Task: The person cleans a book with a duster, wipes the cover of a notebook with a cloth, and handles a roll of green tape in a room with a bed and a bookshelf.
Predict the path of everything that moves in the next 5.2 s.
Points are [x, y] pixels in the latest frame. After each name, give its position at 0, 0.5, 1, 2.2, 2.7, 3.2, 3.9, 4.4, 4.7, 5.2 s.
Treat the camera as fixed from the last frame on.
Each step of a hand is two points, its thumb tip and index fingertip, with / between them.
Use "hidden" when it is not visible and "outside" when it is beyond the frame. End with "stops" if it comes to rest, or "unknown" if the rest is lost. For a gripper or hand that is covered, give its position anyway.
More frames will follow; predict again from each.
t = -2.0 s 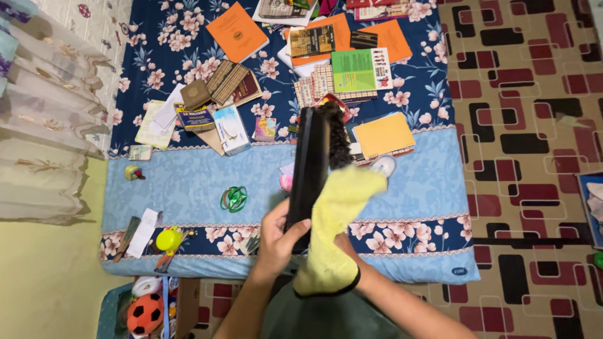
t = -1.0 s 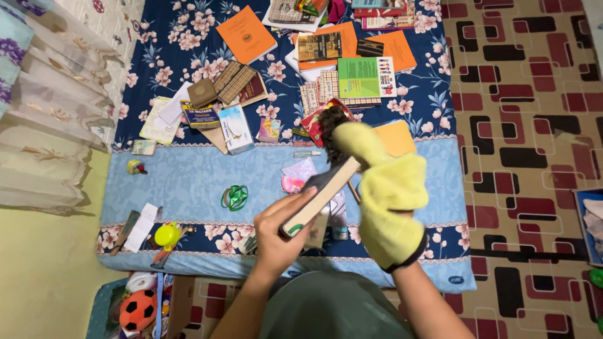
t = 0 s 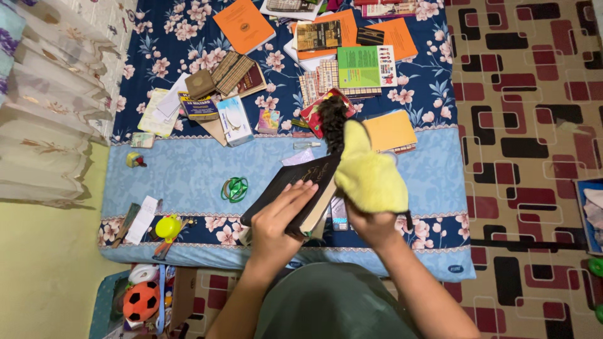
black book with gold lettering: [297, 193] [290, 194] [298, 194] [304, 197] [310, 197] [308, 196] [326, 200] [343, 200] [338, 191] [337, 186]
yellow and grey cloth: [370, 175] [369, 171] [369, 219] [371, 209] [364, 232] [351, 241] [368, 181] [390, 174] [448, 170] [351, 229]
left hand: [310, 210]/[312, 185] [309, 208]/[307, 187] [310, 215]/[313, 190] [317, 217]/[320, 195] [320, 216]/[324, 195] [317, 213]/[320, 191] [295, 224]/[295, 202] [325, 221]/[327, 197] [314, 213]/[314, 190] [317, 215]/[320, 192]
right hand: [345, 193]/[344, 180] [350, 192]/[346, 173] [335, 207]/[331, 193] [345, 212]/[338, 203] [342, 221]/[330, 211] [321, 233]/[316, 221] [364, 192]/[365, 166] [379, 194]/[383, 176] [422, 185]/[427, 164] [333, 246]/[321, 230]

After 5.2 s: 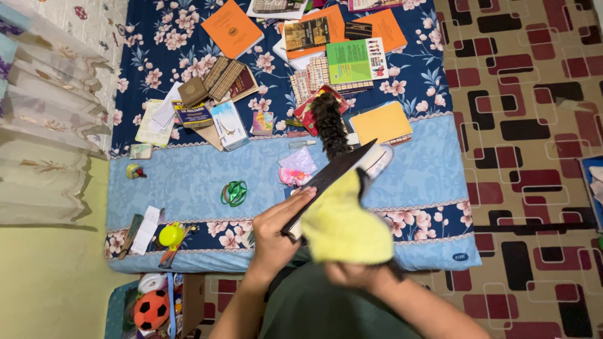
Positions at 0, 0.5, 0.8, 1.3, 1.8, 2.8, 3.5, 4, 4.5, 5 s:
black book with gold lettering: [328, 184] [323, 188] [321, 186] [325, 182] [328, 191] [332, 192] [324, 201] [322, 216] [316, 253] [187, 282]
yellow and grey cloth: [344, 226] hidden hidden [372, 227] [432, 174] [456, 193] [402, 188] [376, 204] [343, 236] hidden
left hand: [310, 213]/[310, 190] [310, 213]/[311, 192] [306, 214]/[307, 192] [312, 215]/[314, 191] [313, 219]/[318, 195] [314, 219]/[318, 196] [307, 224]/[314, 201] [307, 234]/[311, 216] [282, 295]/[289, 276] [173, 330]/[152, 316]
right hand: [327, 243]/[313, 229] [354, 196]/[340, 183] [335, 216]/[323, 201] [328, 239]/[311, 227] [355, 193]/[350, 185] [352, 202]/[348, 190] [356, 194]/[355, 182] [369, 193]/[373, 191] [333, 208]/[323, 216] [237, 263]/[224, 248]

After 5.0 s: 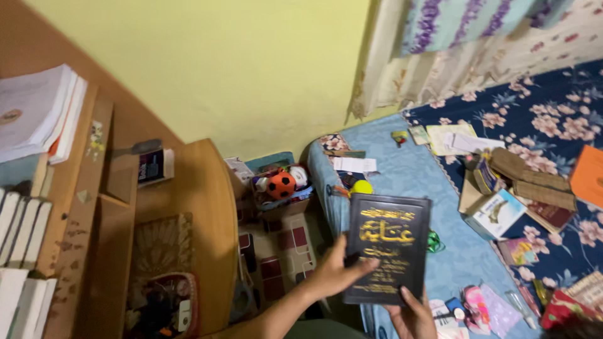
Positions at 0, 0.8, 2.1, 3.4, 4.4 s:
black book with gold lettering: [386, 250] [177, 223] outside outside outside
left hand: [373, 265]/[364, 233] [174, 254]/[121, 240] outside outside outside
right hand: [404, 290]/[404, 265] [229, 224]/[221, 199] outside outside [194, 317]/[197, 299]

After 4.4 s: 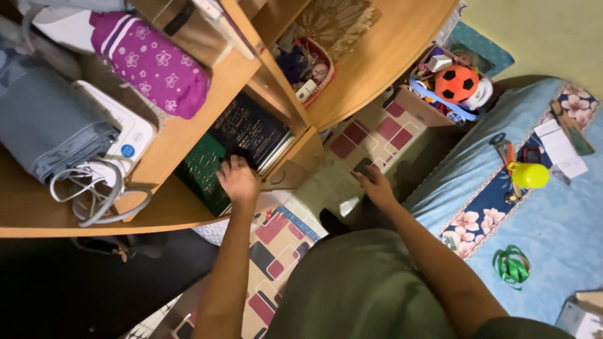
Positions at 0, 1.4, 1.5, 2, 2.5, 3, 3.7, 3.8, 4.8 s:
left hand: [250, 168]/[241, 159] [421, 210]/[419, 210] [434, 220]/[431, 220] [448, 293]/[440, 284] outside outside outside outside outside
right hand: [357, 172]/[364, 163] [480, 315]/[472, 312] [473, 318]/[464, 312] outside outside outside outside outside outside

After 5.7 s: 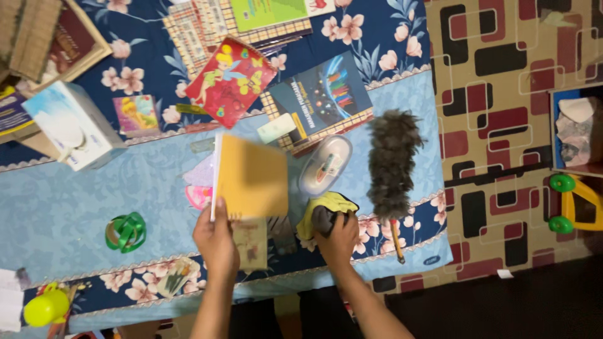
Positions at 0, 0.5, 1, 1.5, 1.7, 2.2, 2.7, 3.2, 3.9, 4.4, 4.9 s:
yellow and grey cloth: [327, 216] [291, 299] outside outside hidden outside outside outside outside hidden hidden
yellow spiral notebook: [251, 177] outside hidden hidden hidden hidden hidden hidden hidden hidden hidden
left hand: [222, 202]/[232, 200] [190, 321]/[210, 302] outside outside unknown
right hand: [318, 231]/[339, 213] [298, 328]/[301, 295] outside outside outside outside outside outside outside outside outside

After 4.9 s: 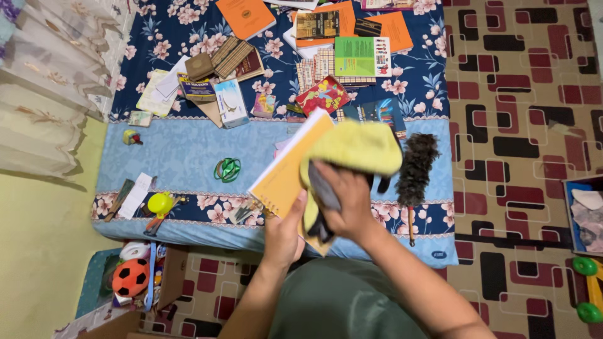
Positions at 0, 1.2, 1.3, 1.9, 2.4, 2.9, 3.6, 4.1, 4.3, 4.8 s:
yellow and grey cloth: [349, 169] [334, 202] [324, 213] [325, 159] [329, 162] [362, 211] [358, 204] [358, 204] hidden hidden
yellow spiral notebook: [294, 179] [280, 172] [284, 172] [293, 202] [307, 203] [278, 186] [262, 216] [205, 227] [175, 253] outside
left hand: [296, 195]/[291, 172] [301, 202]/[313, 186] [293, 196]/[314, 187] [283, 198]/[308, 183] [293, 195]/[312, 185] [251, 185]/[273, 174] [266, 221]/[266, 205] [177, 256]/[151, 257] [155, 280]/[151, 265] outside
right hand: [322, 200]/[321, 163] [328, 242]/[320, 213] [327, 253]/[314, 221] [297, 202]/[299, 159] [314, 183]/[305, 153] [382, 206]/[368, 190] [296, 258]/[276, 212] [229, 237]/[215, 201] [195, 249]/[179, 213] outside

